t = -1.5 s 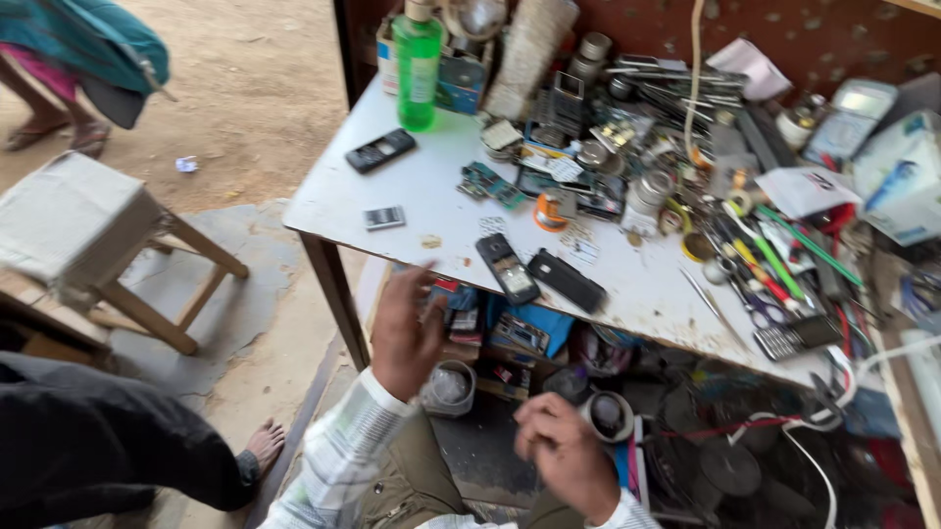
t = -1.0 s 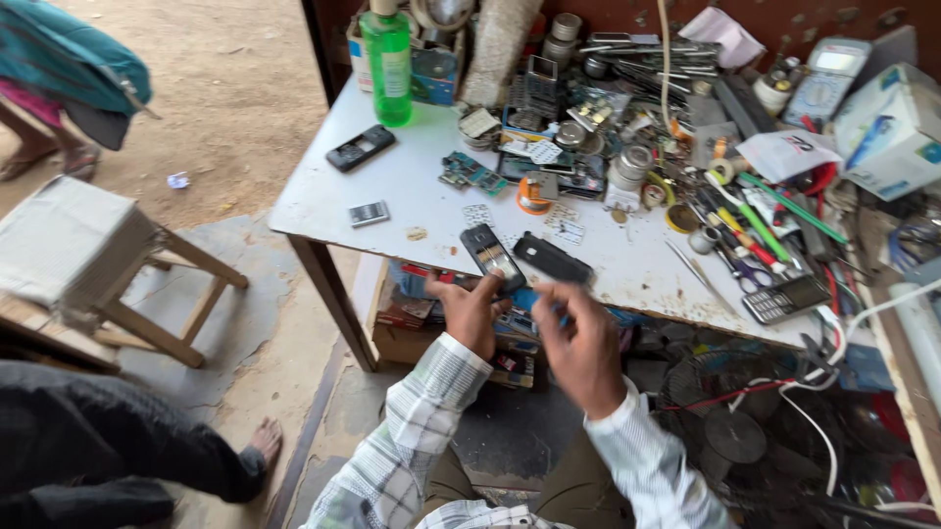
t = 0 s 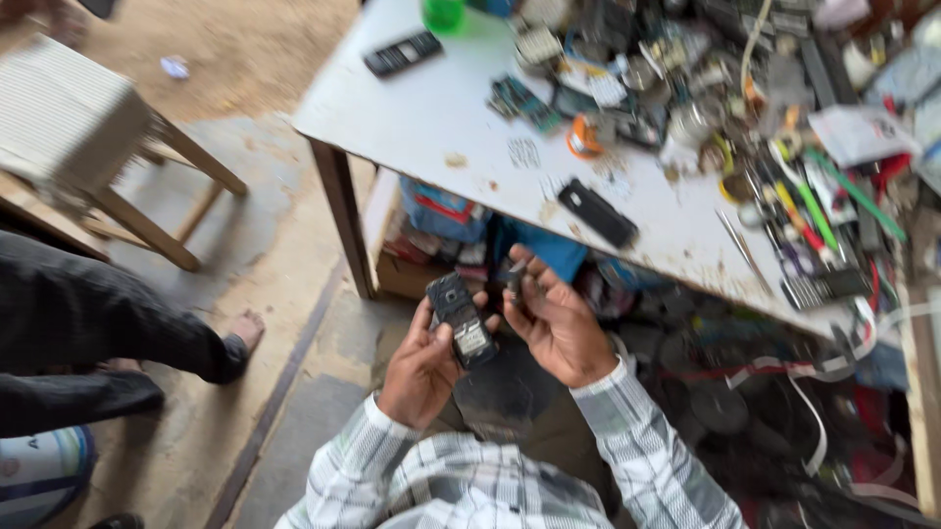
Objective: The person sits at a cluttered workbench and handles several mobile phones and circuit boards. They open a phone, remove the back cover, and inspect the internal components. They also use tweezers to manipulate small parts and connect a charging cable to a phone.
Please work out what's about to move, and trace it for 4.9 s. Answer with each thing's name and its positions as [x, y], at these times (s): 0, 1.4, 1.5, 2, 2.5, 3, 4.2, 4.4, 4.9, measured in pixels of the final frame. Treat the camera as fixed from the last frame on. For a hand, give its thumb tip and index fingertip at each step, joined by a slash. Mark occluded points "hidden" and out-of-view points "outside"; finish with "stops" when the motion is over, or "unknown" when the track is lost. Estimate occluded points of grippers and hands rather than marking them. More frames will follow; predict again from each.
keypad phone without back cover: [462, 320] [553, 360] [552, 358] [571, 357] [651, 268] [679, 218] [686, 214] stops
black and silver phone battery: [513, 275] [558, 374] [556, 370] hidden hidden hidden hidden hidden hidden
left hand: [447, 324]/[453, 282] [552, 366]/[551, 315] [552, 366]/[545, 311] [553, 375]/[561, 307] [641, 285]/[646, 205] [673, 234]/[679, 162] [674, 226]/[699, 152] stops
right hand: [531, 285]/[518, 254] [555, 395]/[558, 373] [556, 393]/[560, 372] [586, 379]/[575, 355] [667, 294]/[652, 276] [688, 243]/[674, 234] [692, 234]/[682, 223] stops

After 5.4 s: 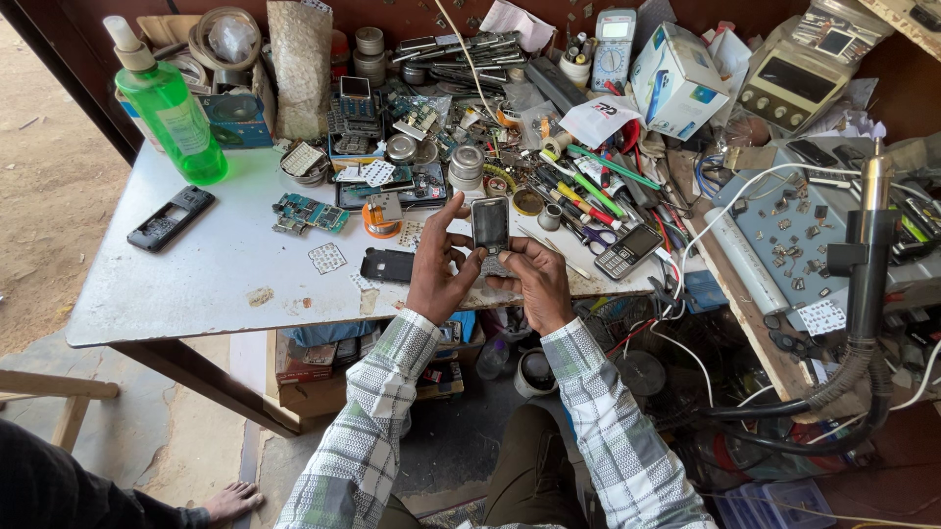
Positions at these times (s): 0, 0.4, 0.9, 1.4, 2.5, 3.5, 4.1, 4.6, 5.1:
keypad phone without back cover: [491, 238] [493, 239] [486, 238] [487, 241] [485, 244] [485, 242] [478, 238] [492, 241] [464, 385]
left hand: [479, 257]/[457, 193] [480, 258]/[458, 193] [474, 256]/[455, 195] [476, 258]/[464, 203] [478, 260]/[463, 205] [475, 260]/[461, 204] [472, 255]/[450, 198] [480, 262]/[463, 200] [454, 403]/[436, 333]
right hand: [505, 253]/[495, 246] [505, 254]/[495, 249] [500, 253]/[489, 249] [500, 256]/[491, 253] [499, 259]/[489, 255] [498, 258]/[488, 256] [488, 273]/[487, 241] [502, 276]/[500, 245] [480, 445]/[484, 399]

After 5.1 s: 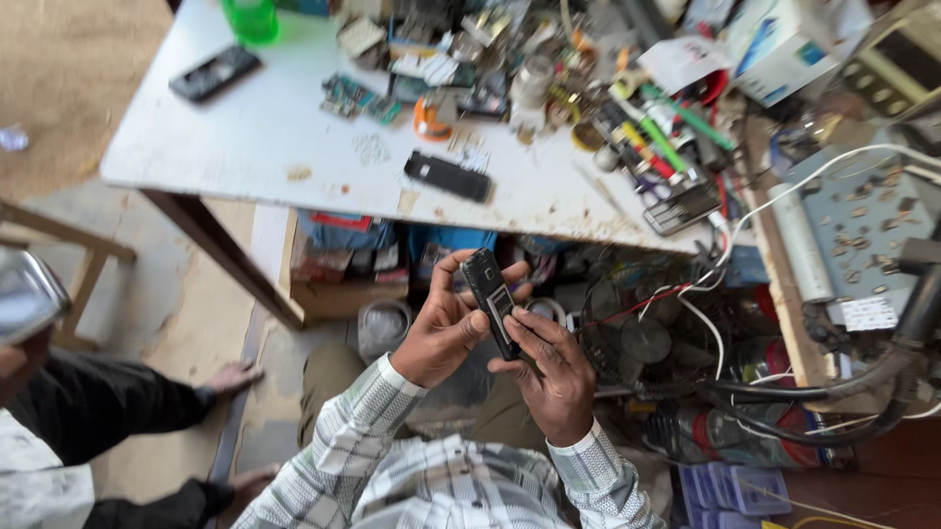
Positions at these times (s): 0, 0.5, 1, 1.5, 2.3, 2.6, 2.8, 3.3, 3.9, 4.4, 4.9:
keypad phone without back cover: [493, 303] [463, 340] [460, 339] [448, 360] [463, 372] [464, 368] [462, 372] [455, 368] [459, 364] [468, 349] [468, 358]
black and silver phone battery: [501, 310] [472, 344] [468, 347] [497, 362] [540, 383] [544, 361] [578, 290] [562, 290] [571, 291] [486, 349] [472, 370]
left hand: [482, 315]/[474, 247] [452, 352]/[451, 283] [438, 342]/[440, 275] [444, 362]/[443, 302] [437, 355]/[470, 319] [436, 353]/[467, 319] [434, 357]/[461, 321] [429, 355]/[455, 316] [432, 351]/[456, 311] [445, 349]/[453, 293] [449, 362]/[457, 302]
right hand: [495, 362]/[510, 320] [497, 380]/[481, 353] [490, 371]/[479, 354] [475, 390]/[450, 354] [546, 385]/[540, 374] [549, 358]/[545, 358] [578, 292]/[576, 296] [570, 290]/[560, 294] [577, 298]/[570, 284] [499, 368]/[497, 351] [488, 401]/[469, 382]

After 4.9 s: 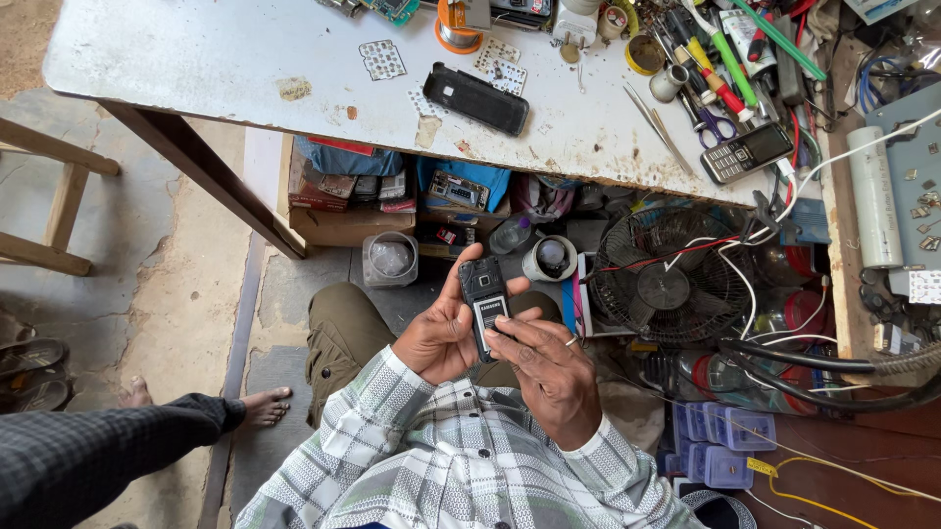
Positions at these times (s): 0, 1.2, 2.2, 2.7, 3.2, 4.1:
keypad phone without back cover: [488, 307] [494, 313] [503, 313] [504, 312] [514, 312] [520, 311]
left hand: [468, 312]/[477, 245] [501, 329]/[472, 264] [513, 331]/[495, 256] [513, 331]/[499, 252] [517, 330]/[518, 253] [522, 333]/[529, 258]
right hand: [508, 353]/[490, 334] [507, 349]/[517, 325] [534, 343]/[514, 334] [535, 338]/[510, 335] [540, 334]/[515, 332] [543, 337]/[520, 333]

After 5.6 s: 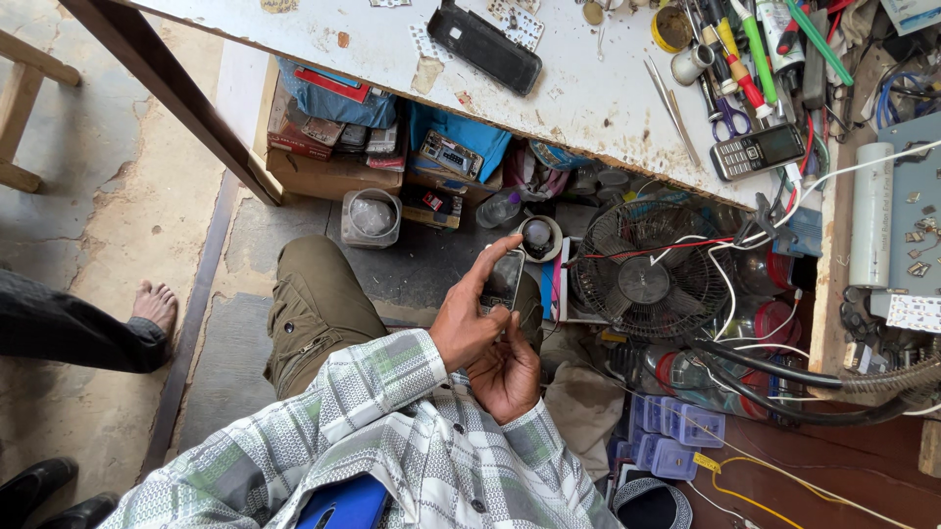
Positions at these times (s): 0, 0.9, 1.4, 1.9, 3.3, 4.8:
keypad phone without back cover: [500, 291] [500, 293] [501, 294] [501, 294] [467, 269] [431, 227]
black and silver phone battery: hidden hidden hidden hidden [468, 281] [601, 93]
left hand: [500, 311]/[517, 236] [497, 314]/[517, 240] [499, 314]/[516, 240] [498, 316]/[516, 240] [426, 240]/[462, 203] [395, 185]/[452, 167]
right hand: [519, 316]/[495, 312] [519, 319]/[494, 313] [518, 320]/[496, 315] [517, 320]/[494, 315] [476, 317]/[481, 288] [611, 127]/[596, 96]

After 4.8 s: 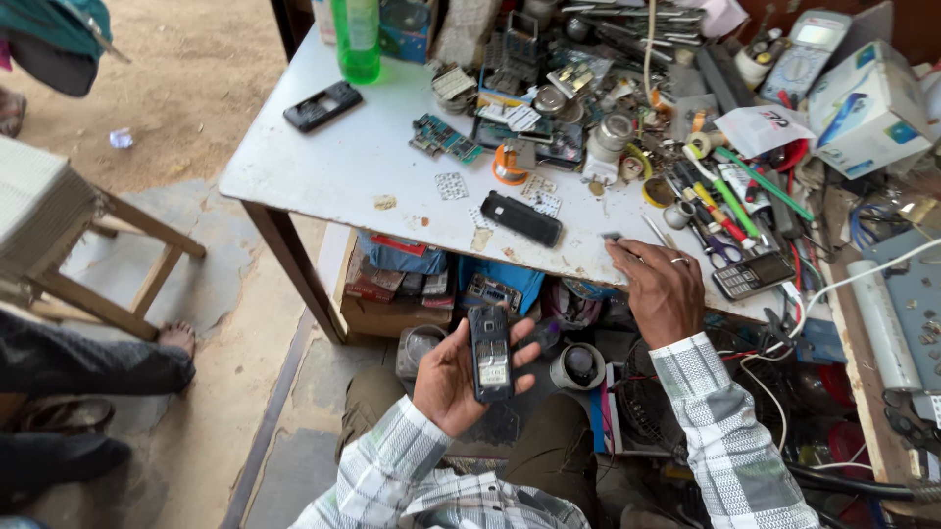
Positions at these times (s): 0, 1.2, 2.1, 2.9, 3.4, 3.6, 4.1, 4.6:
keypad phone without back cover: [490, 353] [513, 347] [436, 267] [406, 160] [389, 100] stops
green phone circuit board: [447, 138] [447, 138] [447, 138] [447, 138] [447, 138] [447, 138] [446, 137] [490, 175]
left hand: [461, 320]/[504, 304] [482, 323]/[520, 302] [394, 247]/[433, 223] [429, 94]/[384, 48] [461, 172]/[412, 75] [471, 178]/[421, 74] [468, 173]/[424, 79] [502, 230]/[451, 148]
right hand: [628, 266]/[611, 245] [510, 401]/[545, 355] [542, 234]/[569, 214] [554, 230]/[579, 202] [563, 225]/[580, 200] stops

